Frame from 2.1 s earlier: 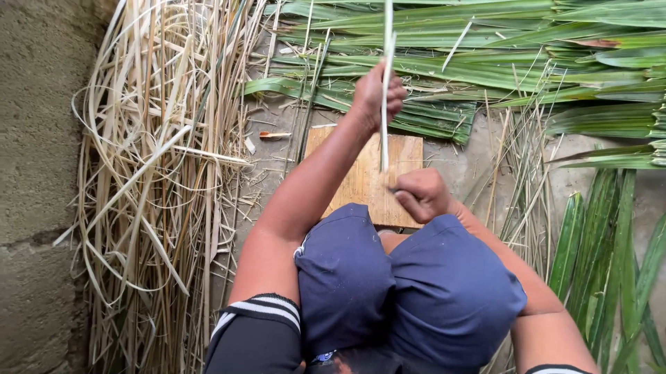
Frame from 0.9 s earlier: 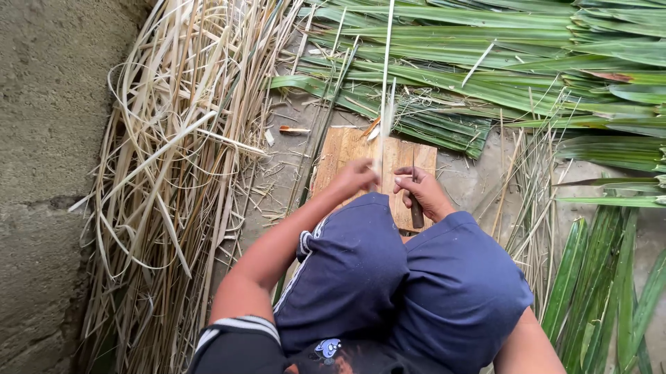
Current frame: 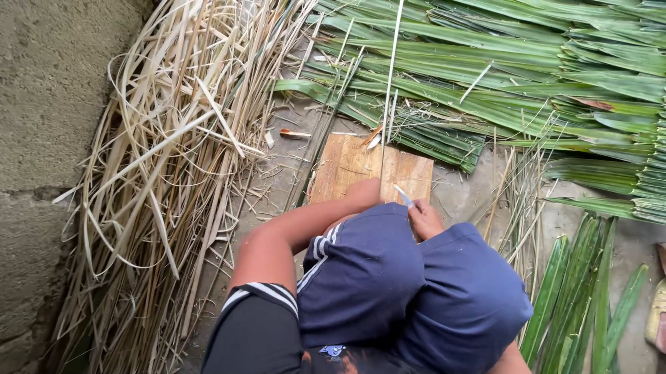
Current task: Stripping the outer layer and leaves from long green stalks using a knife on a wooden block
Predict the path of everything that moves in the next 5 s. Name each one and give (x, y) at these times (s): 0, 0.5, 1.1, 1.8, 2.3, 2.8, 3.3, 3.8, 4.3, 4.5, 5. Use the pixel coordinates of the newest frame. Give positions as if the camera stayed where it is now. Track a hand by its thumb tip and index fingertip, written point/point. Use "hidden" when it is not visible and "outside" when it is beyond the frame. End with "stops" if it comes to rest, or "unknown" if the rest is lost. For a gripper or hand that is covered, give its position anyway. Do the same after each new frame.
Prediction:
wooden-handled knife: (409, 204) (414, 209) (433, 160) (426, 162) (435, 148) (433, 136) (452, 132) (415, 153) (406, 167) (407, 164) (469, 137)
long green stalk strip: (391, 78) (356, 83) (431, 91) (436, 112) (428, 119) (413, 122) (408, 134) (379, 147) (386, 151) (381, 148) (361, 176)
long pale peeled strip: hidden hidden hidden hidden hidden (375, 152) (346, 176) (309, 183) (340, 173) (353, 168) (388, 157)
left hand: (386, 203)/(375, 193) (334, 167)/(336, 167) (385, 151)/(383, 149) (374, 170)/(373, 171) (344, 194)/(344, 193) (295, 226)/(297, 225) (214, 294)/(219, 294) (216, 279)/(211, 279) (375, 162)/(379, 173) (370, 159)/(375, 172) (321, 206)/(323, 222)
right hand: (410, 204)/(408, 205) (411, 201)/(409, 203) (427, 137)/(420, 115) (414, 140)/(412, 138) (424, 126)/(427, 125) (423, 118)/(426, 119) (446, 110)/(437, 109) (404, 132)/(404, 132) (394, 149)/(392, 148) (394, 146)/(391, 144) (464, 109)/(461, 110)

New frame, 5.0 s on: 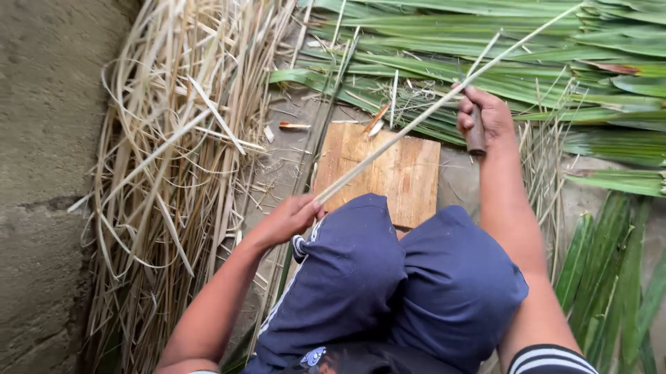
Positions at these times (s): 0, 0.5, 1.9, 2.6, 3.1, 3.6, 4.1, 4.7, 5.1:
wooden-handled knife: (472, 118) (533, 91) (386, 174) (405, 196) (410, 206) (429, 173) (471, 125) (419, 179) (483, 163)
long green stalk strip: (359, 168) (344, 184) (347, 188) (400, 178) (408, 198) (400, 179) (338, 209) (381, 173) (394, 145)
long pale peeled strip: (385, 146) (390, 150) (404, 144) (142, 102) (95, 217) hidden hidden hidden hidden
left hand: (318, 203)/(321, 219) (262, 250)/(261, 264) (328, 207)/(326, 219) (107, 126)/(125, 126) (170, 145)/(85, 111) (295, 247)/(301, 244) (204, 327)/(218, 329) (310, 188)/(308, 169) (389, 153)/(391, 150)
right hand: (466, 88)/(463, 89) (534, 59)/(523, 56) (370, 172)/(363, 156) (389, 182)/(389, 187) (400, 189)/(401, 194) (422, 148)/(418, 157) (475, 87)/(459, 100) (393, 144)/(387, 156) (476, 130)/(469, 123)

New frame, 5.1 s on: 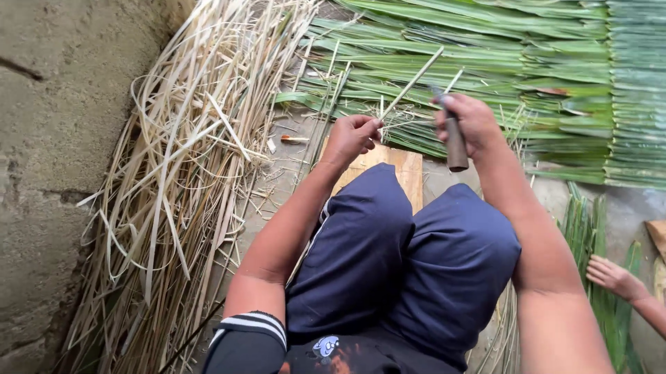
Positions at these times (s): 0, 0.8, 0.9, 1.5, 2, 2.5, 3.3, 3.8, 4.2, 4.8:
wooden-handled knife: (451, 127) (420, 133) (421, 132) (488, 113) (419, 180) (445, 130) (439, 74) (466, 92) (473, 94) (473, 89)
long green stalk strip: (383, 116) (385, 124) (384, 124) (357, 158) (337, 144) (336, 146) (370, 151) (387, 171) stops
left hand: (379, 121)/(380, 123) (381, 127)/(382, 134) (380, 127)/(381, 134) (355, 164)/(351, 173) (334, 150)/(340, 147) (333, 151)/(339, 140) (363, 166)/(362, 159) (379, 188)/(377, 178) stops
right hand: (443, 99)/(438, 98) (405, 113)/(400, 107) (405, 113)/(403, 107) (488, 91)/(480, 91) (413, 166)/(405, 172) (456, 107)/(433, 122) (426, 93)/(423, 103) (445, 129)/(442, 115) (437, 122)/(450, 116) (431, 122)/(450, 114)

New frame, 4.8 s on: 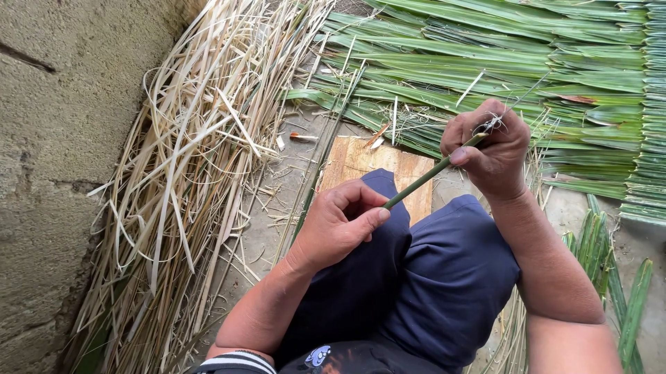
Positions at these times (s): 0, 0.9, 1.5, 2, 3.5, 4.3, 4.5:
wooden-handled knife: (496, 121) (501, 134) (497, 139) (492, 138) (511, 133) (459, 146) (467, 141)
long green stalk strip: (400, 196) (396, 200) (396, 200) (395, 199) (413, 195) (439, 162) (442, 163)
left hand: (388, 216)/(386, 205) (385, 215)/(383, 208) (385, 215)/(384, 210) (383, 214)/(382, 209) (403, 210)/(398, 203) (433, 173)/(431, 168) (434, 175)/(433, 170)
right hand: (447, 154)/(468, 143) (444, 156)/(470, 150) (453, 137)/(469, 153) (453, 133)/(466, 153) (472, 156)/(466, 142) (435, 168)/(436, 153) (451, 154)/(441, 149)

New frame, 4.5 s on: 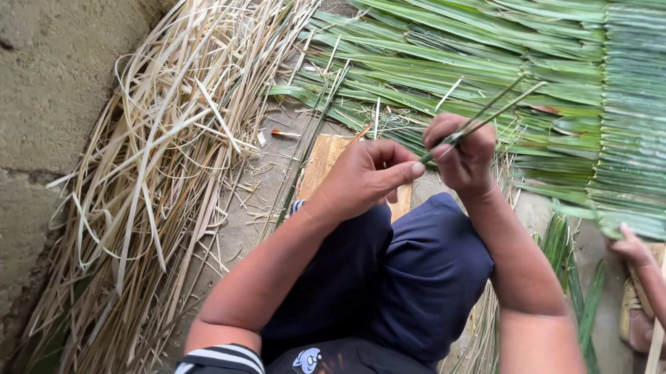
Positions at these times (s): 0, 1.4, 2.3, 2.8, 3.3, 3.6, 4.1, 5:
wooden-handled knife: (452, 138) (493, 114) (446, 68) (445, 65) (424, 83) (448, 73) (433, 88) (423, 94)
long green stalk strip: (427, 159) (438, 156) (392, 123) (403, 104) (405, 101) (405, 113) (407, 110) (409, 105)
left hand: (419, 171)/(417, 167) (423, 167)/(420, 192) (367, 145)/(368, 169) (384, 122)/(384, 143) (400, 105)/(402, 128) (388, 124)/(393, 146) (399, 119)/(405, 137) (399, 111)/(400, 133)
right hand: (436, 149)/(426, 146) (486, 118)/(470, 120) (426, 66)/(421, 85) (430, 57)/(426, 73) (402, 82)/(400, 98) (440, 65)/(424, 85) (414, 84)/(407, 101) (400, 94)/(399, 105)

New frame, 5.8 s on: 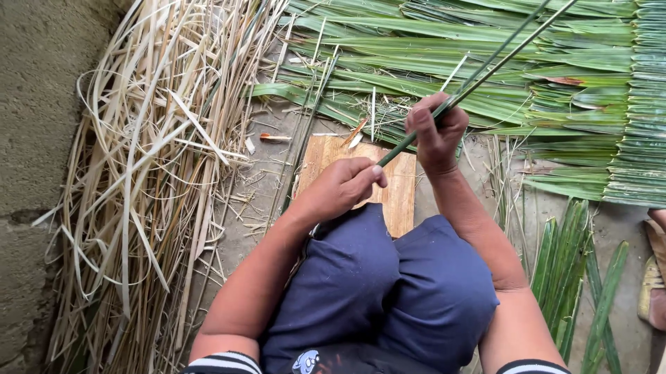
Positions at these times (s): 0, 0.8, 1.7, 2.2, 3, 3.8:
wooden-handled knife: (443, 111) (433, 113) (403, 127) (436, 111) (425, 99) (411, 121)
long green stalk strip: (400, 148) (397, 148) (391, 137) (395, 147) (385, 147) (380, 151)
left hand: (379, 168)/(383, 188) (380, 160)/(382, 184) (376, 151)/(383, 171) (367, 168)/(369, 187) stops
right hand: (418, 107)/(413, 117) (410, 111)/(408, 117) (377, 129)/(381, 139) (417, 104)/(412, 118) (393, 114)/(396, 122) (383, 116)/(385, 132)

